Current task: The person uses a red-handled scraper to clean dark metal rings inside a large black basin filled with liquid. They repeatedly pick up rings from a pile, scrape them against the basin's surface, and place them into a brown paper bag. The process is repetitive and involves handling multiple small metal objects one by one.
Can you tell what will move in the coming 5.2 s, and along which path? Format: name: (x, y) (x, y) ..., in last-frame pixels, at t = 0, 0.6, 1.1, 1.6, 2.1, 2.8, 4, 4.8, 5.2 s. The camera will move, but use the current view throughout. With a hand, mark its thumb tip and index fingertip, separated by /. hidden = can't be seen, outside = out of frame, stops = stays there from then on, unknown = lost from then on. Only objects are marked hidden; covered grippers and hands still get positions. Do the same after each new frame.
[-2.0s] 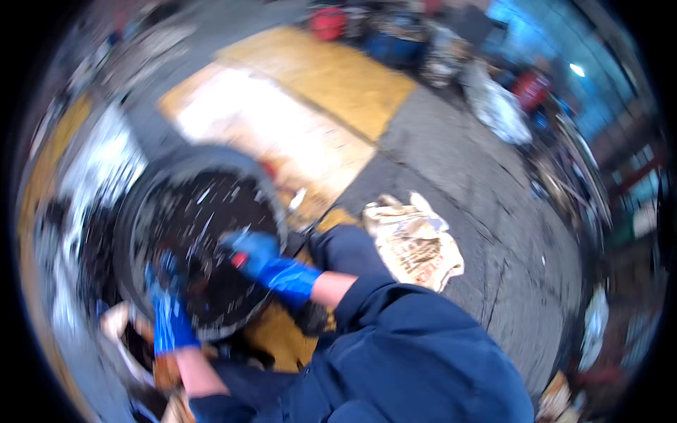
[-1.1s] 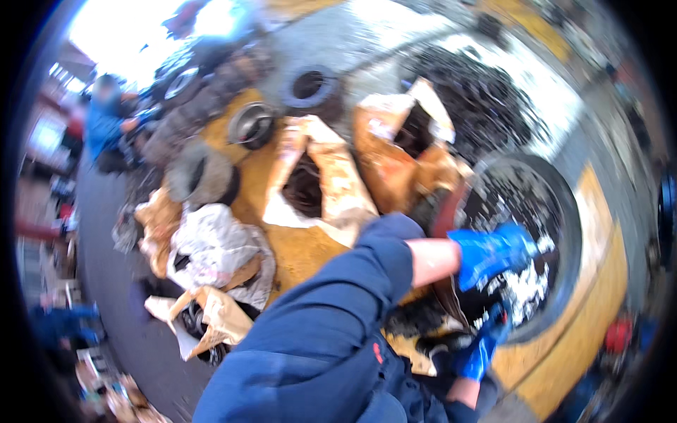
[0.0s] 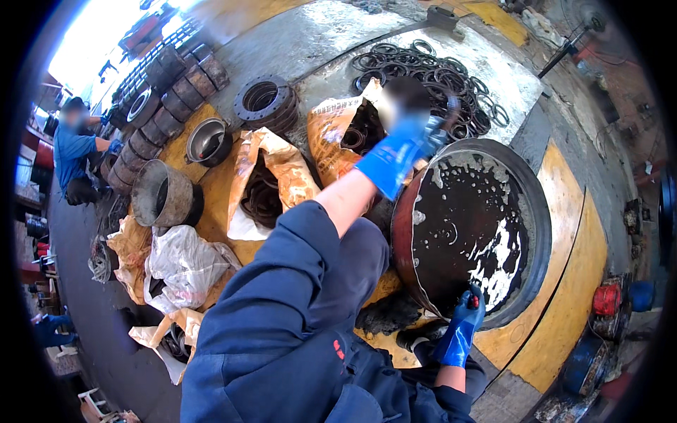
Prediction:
red-handled scraper: (474, 300) (470, 294) (465, 305) (472, 318) (479, 301) (476, 286) (478, 302) (484, 312) (483, 304)
dark metal ring: hidden hidden hidden hidden (365, 111) (256, 185) (242, 178) (250, 173) hidden
left hand: (436, 133)/(437, 126) (446, 164)/(449, 160) (370, 134)/(368, 128) (373, 142)/(369, 136) (362, 112)/(361, 104) (261, 208)/(258, 201) (242, 195)/(237, 183) (253, 181)/(246, 168) (250, 184)/(236, 176)
right hand: (468, 293)/(473, 286) (467, 289)/(472, 282) (463, 297)/(468, 289) (464, 307)/(468, 299) (470, 295)/(474, 288) (467, 281)/(471, 276) (468, 294)/(474, 286) (472, 303)/(478, 294) (471, 293)/(478, 286)

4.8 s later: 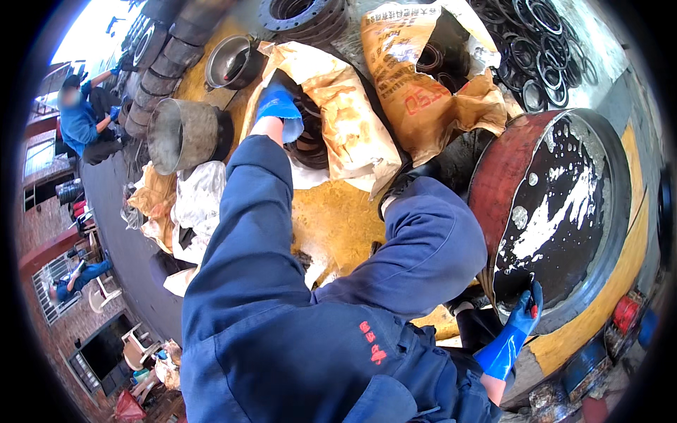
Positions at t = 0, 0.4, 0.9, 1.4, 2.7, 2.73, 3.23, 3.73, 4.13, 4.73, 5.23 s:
left hand: (292, 102)/(282, 86) (288, 110)/(269, 100) (312, 159)/(301, 135) (280, 142)/(295, 116) (267, 136)/(276, 125) (273, 136)/(281, 124) (294, 156)/(293, 141) (380, 315)/(363, 273) (380, 279)/(381, 274) (346, 249)/(346, 227) (344, 229)/(351, 233)
right hand: (527, 293)/(535, 284) (530, 282)/(538, 276) (538, 275)/(553, 263) (464, 130)/(427, 108) (298, 121)/(297, 115) (299, 123)/(299, 114) (306, 193)/(310, 200) (428, 155)/(386, 146) (428, 165)/(405, 162) (355, 277)/(362, 217) (507, 296)/(479, 284)

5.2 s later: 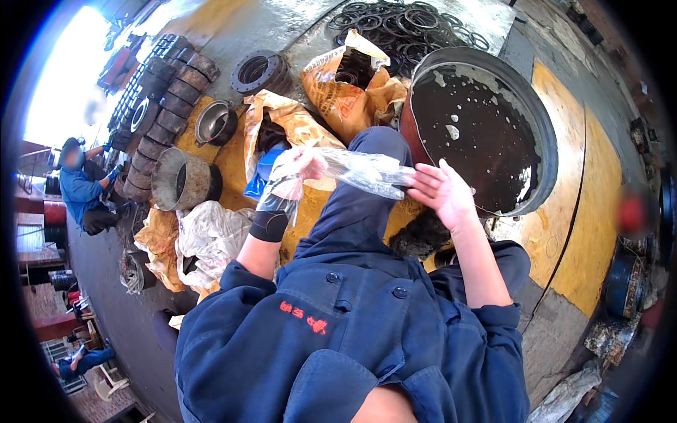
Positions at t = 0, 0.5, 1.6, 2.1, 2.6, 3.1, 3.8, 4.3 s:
clear plastic gloves: (354, 169) (350, 153) (371, 197) (368, 135) (340, 136) (332, 181) (297, 192) (270, 188)
left hand: (311, 150)/(317, 158) (321, 142)/(333, 149) (363, 169)/(365, 152) (280, 180)/(286, 175) (356, 182)/(331, 119) (325, 192)/(320, 166) (303, 190)/(302, 179) (269, 184)/(253, 180)
right hand: (444, 159)/(421, 165) (330, 169)/(351, 139) (356, 162)/(364, 162) (414, 87)/(414, 90) (361, 102)/(348, 101) (338, 201)/(316, 152) (308, 200)/(306, 186) (348, 196)/(346, 183)

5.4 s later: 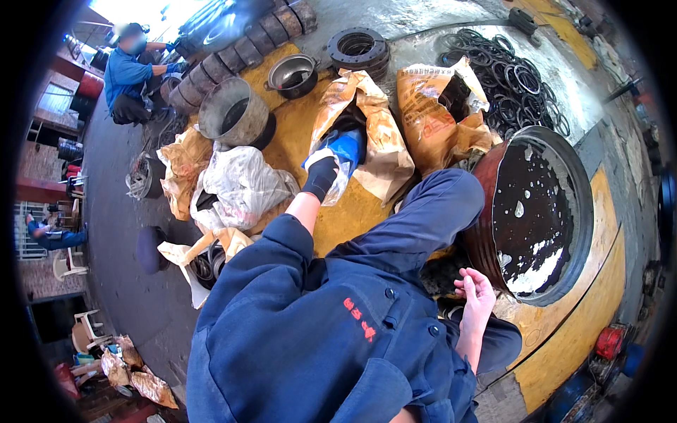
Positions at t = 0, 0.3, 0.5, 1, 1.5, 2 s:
clear plastic gloves: (331, 174) (334, 174) (331, 164) (324, 162) (344, 151) (327, 146)
left hand: (333, 160)/(331, 161) (334, 162)/(334, 162) (334, 149)/(330, 150) (329, 155)/(329, 154) (349, 148)/(345, 152) (338, 130)/(318, 128)
right hand: (468, 276)/(468, 268) (470, 283)/(471, 276) (470, 286)/(470, 279) (470, 285)/(468, 279) (486, 306)/(484, 298) (487, 358)/(494, 353)

